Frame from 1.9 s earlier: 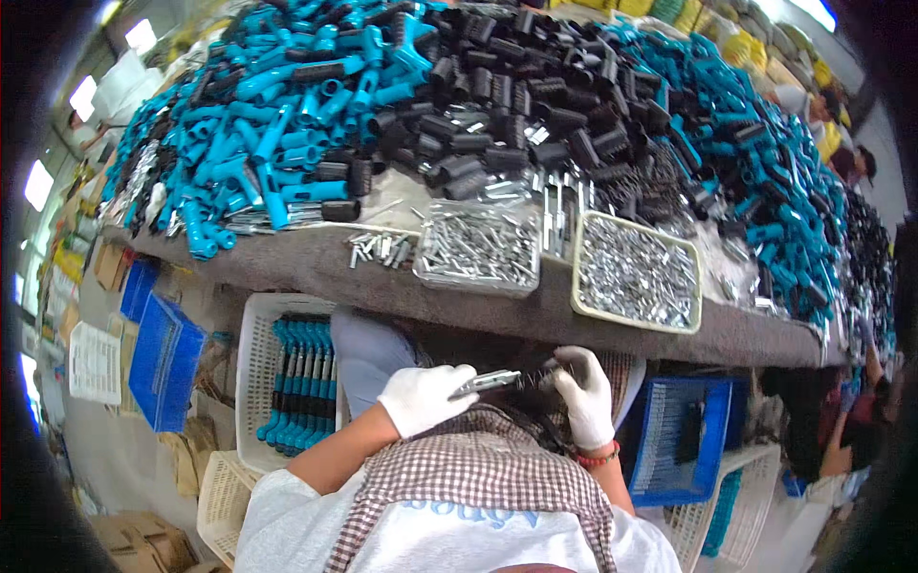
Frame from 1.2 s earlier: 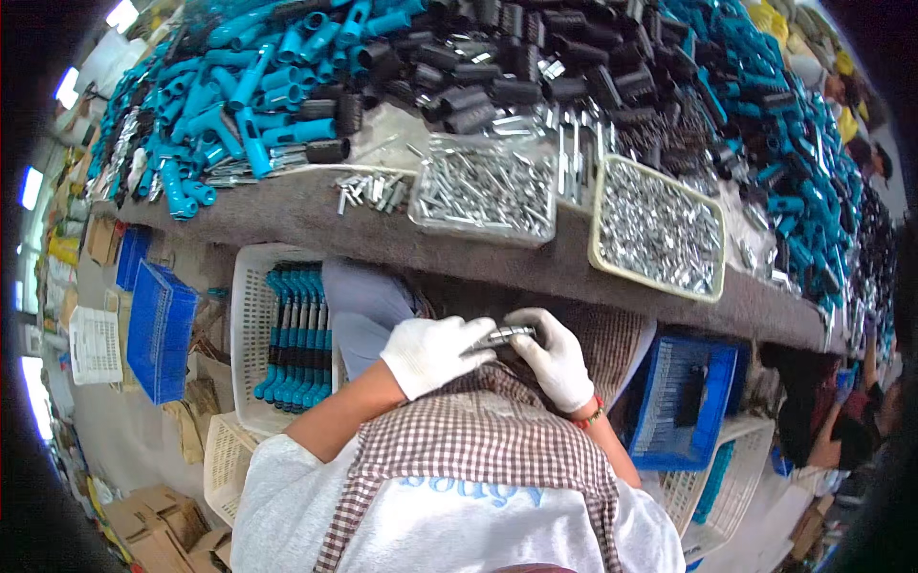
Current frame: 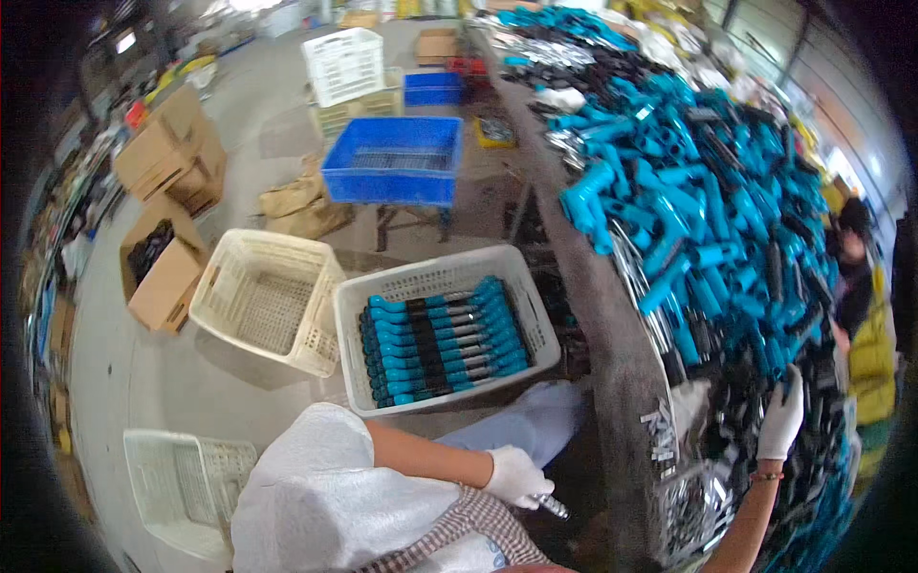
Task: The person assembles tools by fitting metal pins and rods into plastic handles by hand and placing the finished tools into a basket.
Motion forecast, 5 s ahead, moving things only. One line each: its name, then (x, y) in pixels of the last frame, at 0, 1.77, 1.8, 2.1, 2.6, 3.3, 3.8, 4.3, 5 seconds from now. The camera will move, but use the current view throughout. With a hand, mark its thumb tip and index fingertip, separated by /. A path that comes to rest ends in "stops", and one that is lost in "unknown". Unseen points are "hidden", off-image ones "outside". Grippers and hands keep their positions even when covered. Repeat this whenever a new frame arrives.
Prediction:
silver metal tube: (549, 503) outside outside (557, 562) (558, 560) (569, 565) (572, 568) outside hidden
teal slotted plastic sleeve: hidden (554, 569) (554, 570) (554, 555) (557, 553) (566, 558) (568, 561) (579, 567) (576, 566)
left hand: (531, 508)/(530, 493) (533, 566)/(567, 559) (533, 564)/(567, 559) (527, 548)/(559, 538) (530, 545)/(564, 533) (538, 552)/(572, 540) (542, 555)/(575, 543) (550, 558)/(583, 548) (548, 557)/(581, 551)
right hand: (784, 388)/(794, 368) outside/(567, 572) outside outside outside outside outside outside outside

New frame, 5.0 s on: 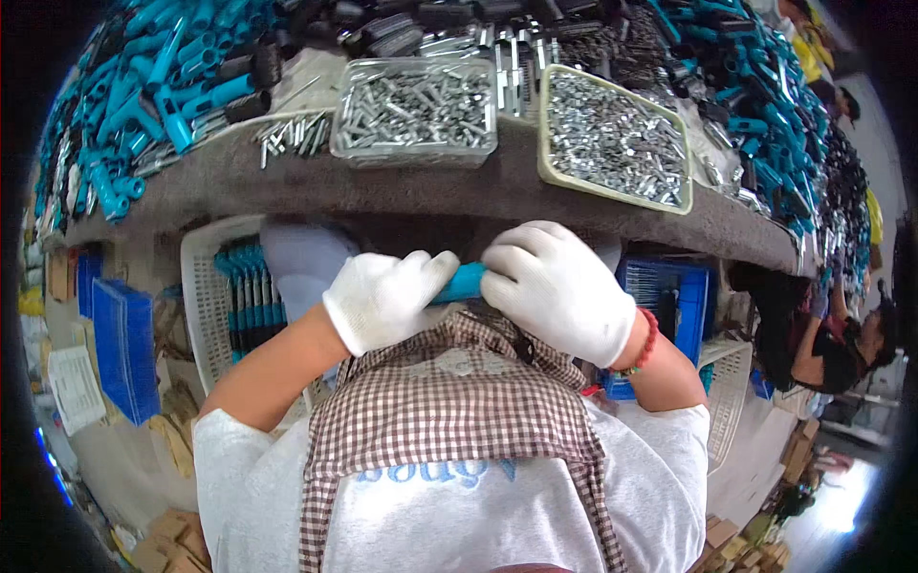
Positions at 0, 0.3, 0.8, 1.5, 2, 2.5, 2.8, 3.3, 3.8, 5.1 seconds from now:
teal slotted plastic sleeve: (462, 282) (480, 293) (474, 304) (419, 278) (422, 274) (417, 299) (442, 318) (447, 316) (459, 305) (532, 185)
left hand: (445, 308)/(446, 266) (436, 314)/(447, 276) (434, 316)/(465, 268) (415, 310)/(401, 288) (416, 304)/(399, 296) (409, 329)/(403, 297) (403, 326)/(424, 291) (407, 328)/(449, 278) (439, 325)/(471, 262) (487, 207)/(502, 223)
right hand: (501, 298)/(502, 287) (495, 311)/(489, 272) (490, 323)/(494, 304) (648, 129)/(651, 114) (308, 114)/(298, 112) (431, 307)/(427, 271) (451, 338)/(458, 314) (462, 333)/(462, 312) (470, 319)/(474, 298) (593, 177)/(597, 159)

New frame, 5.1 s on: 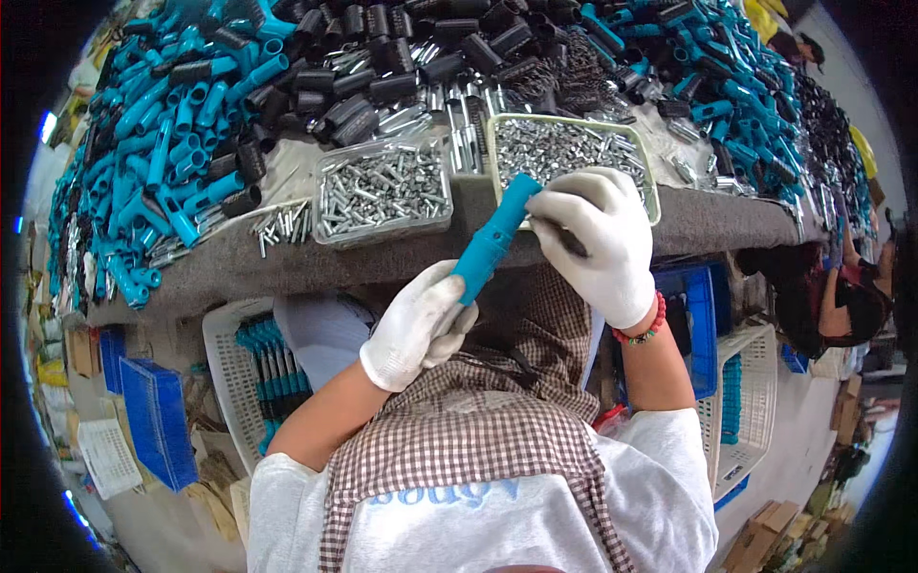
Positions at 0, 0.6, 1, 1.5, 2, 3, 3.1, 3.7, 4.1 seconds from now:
silver metal tube: hidden (442, 328) (426, 331) (387, 338) (365, 219) (354, 121) (358, 116) (301, 197) (271, 207)
teal slotted plastic sleeve: (493, 241) (488, 262) (480, 263) (468, 319) (447, 262) (435, 218) (437, 214) (393, 254) (358, 248)
left hand: (457, 268)/(480, 277) (451, 286)/(476, 296) (439, 286)/(468, 300) (408, 294)/(435, 297) (329, 174)/(360, 213) (362, 135)/(403, 143) (371, 124)/(407, 143) (344, 189)/(367, 223) (314, 193)/(337, 230)
right hand: (548, 221)/(544, 205) (512, 277)/(504, 254) (511, 275)/(491, 248) (496, 319)/(485, 292) (458, 282)/(463, 258) (567, 173)/(562, 158) (536, 187)/(531, 170) (422, 257)/(430, 235) (388, 275)/(397, 240)

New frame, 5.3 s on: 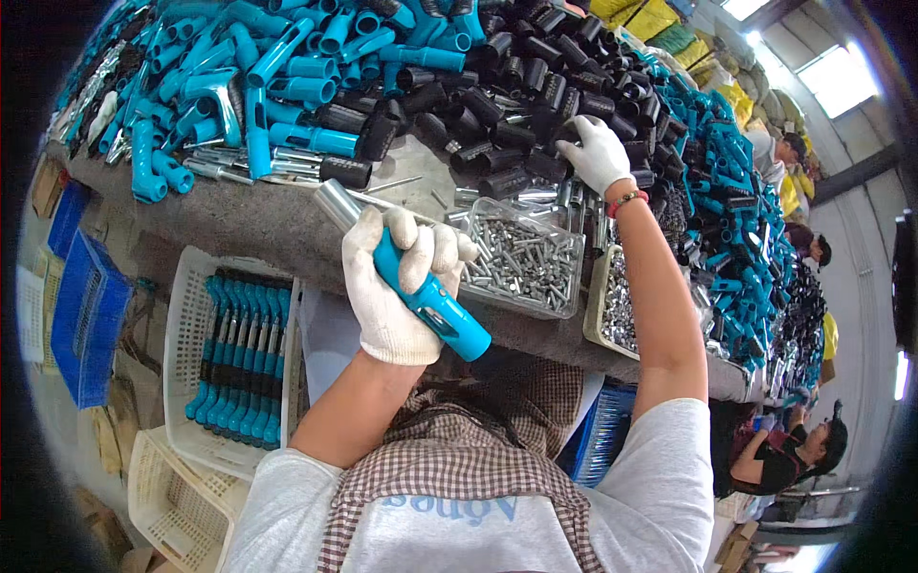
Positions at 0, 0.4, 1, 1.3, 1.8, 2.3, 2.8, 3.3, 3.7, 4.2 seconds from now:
silver metal tube: (340, 205) (346, 202) (452, 233) (471, 231) (491, 235) (517, 234) (495, 226) (364, 204) (282, 211) (263, 214)
teal slotted plastic sleeve: (430, 297) (446, 297) (510, 315) (521, 307) (535, 308) (532, 308) (506, 300) (415, 236) (335, 239) (309, 239)
black ribbed grip sleeve: (568, 139) (569, 324) (545, 376) (545, 361) (558, 348) (559, 377) (528, 366) (470, 270) (397, 271) (358, 267)
dark coil spring: hidden hidden hidden hidden hidden hidden (647, 244) (560, 321) (452, 294) (399, 286)
left hand: (363, 203)/(393, 253) (379, 195)/(406, 239) (476, 230)/(507, 270) (490, 237)/(520, 268) (509, 258)/(534, 269) (519, 257)/(540, 270) (490, 246)/(527, 256) (366, 201)/(414, 200) (290, 214)/(326, 203) (270, 220)/(296, 210)
right hand: (564, 143)/(572, 122) (569, 325)/(575, 271) (530, 392)/(560, 346) (527, 381)/(566, 335) (528, 348)/(554, 311) (546, 377)/(595, 341) (653, 254)/(655, 241) (578, 325)/(590, 309) (461, 315)/(467, 292) (479, 35)/(461, 17)

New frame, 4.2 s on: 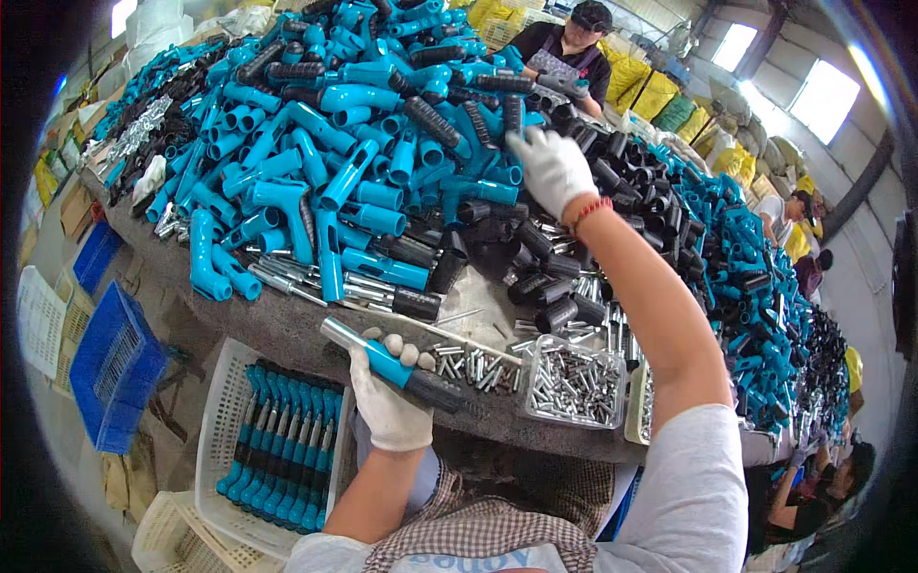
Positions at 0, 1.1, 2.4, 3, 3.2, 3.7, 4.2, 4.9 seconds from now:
silver metal tube: (341, 335) (398, 349) (564, 369) hidden hidden hidden hidden hidden
teal slotted plastic sleeve: (387, 364) (445, 388) (564, 416) (478, 508) (464, 482) (483, 502) (498, 493) (467, 491)
black ribbed grip sleeve: (435, 391) (494, 421) (577, 459) (500, 501) (481, 467) (498, 504) (506, 505) (519, 507)
dark coil spring: (472, 408) (527, 441) hidden hidden hidden hidden hidden hidden
teal pistol-grip handle: hidden (574, 465) (587, 500) (597, 519) (572, 468) (545, 496) (559, 506) (586, 524)
left hand: (349, 342)/(373, 335) (418, 353)/(443, 356) (564, 381)/(563, 403) (484, 526)/(484, 491) (490, 508)/(482, 485) (496, 508)/(505, 487) (507, 503)/(517, 481) (477, 506)/(489, 482)
right hand: (529, 165)/(512, 146) (559, 482)/(579, 444) (581, 493)/(581, 450) (596, 530)/(593, 489) (638, 530)/(633, 485) (682, 489)/(663, 452) (678, 519)/(657, 484) (584, 539)/(596, 491)

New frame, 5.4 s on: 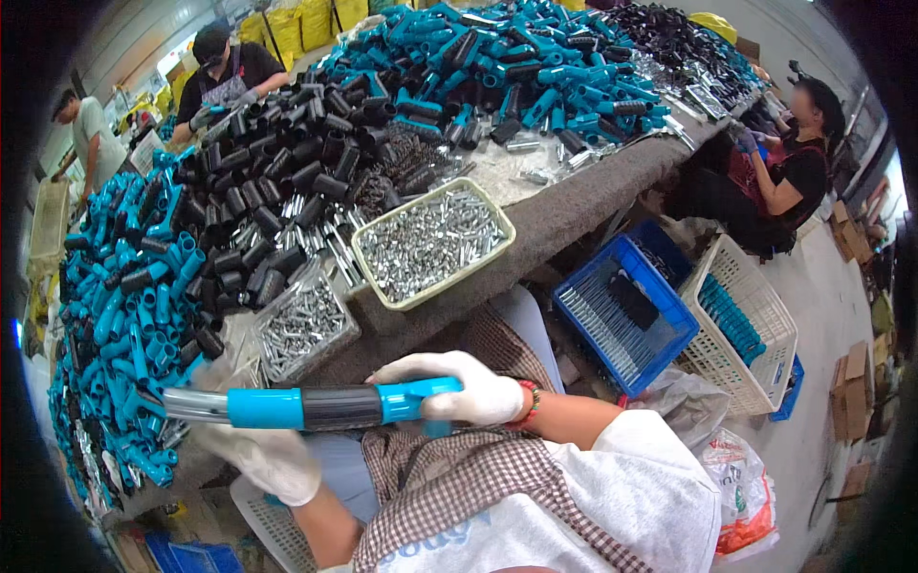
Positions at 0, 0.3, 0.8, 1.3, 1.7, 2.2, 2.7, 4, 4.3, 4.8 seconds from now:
silver metal tube: (195, 405) (270, 423) (406, 404) (422, 386) (420, 399) (424, 402) (420, 407) (411, 430) (398, 431) (405, 413)
teal slotted plastic sleeve: (265, 408) (311, 434) (393, 433) (400, 417) (399, 426) (402, 428) (398, 432) hidden hidden hidden
black ribbed grip sleeve: (341, 408) hidden hidden hidden hidden hidden hidden (328, 458) hidden hidden
teal pistol-grip handle: (422, 397) (362, 458) (345, 474) (332, 486) (322, 495) (306, 494) (295, 493) (302, 476) hidden hidden
silver metal nozzle fitting: hidden hidden (537, 175) (448, 334) (442, 366) (456, 373) (451, 384) (427, 426) (518, 363) (618, 279)
left hand: (248, 408)/(193, 385) (341, 436)/(321, 397) (422, 431)/(396, 398) (427, 416)/(405, 383) (427, 430)/(402, 394) (418, 431)/(395, 398) (412, 434)/(391, 405) (400, 439)/(392, 436) (410, 442)/(393, 433) (425, 423)/(418, 413)
right hand: (415, 413)/(375, 383) (464, 290)/(453, 270) (540, 178)/(541, 173) (467, 339)/(442, 314) (453, 378)/(433, 359) (446, 391)/(457, 372) (447, 407)/(445, 379) (424, 439)/(441, 437) (446, 407)/(453, 394) (628, 263)/(620, 270)

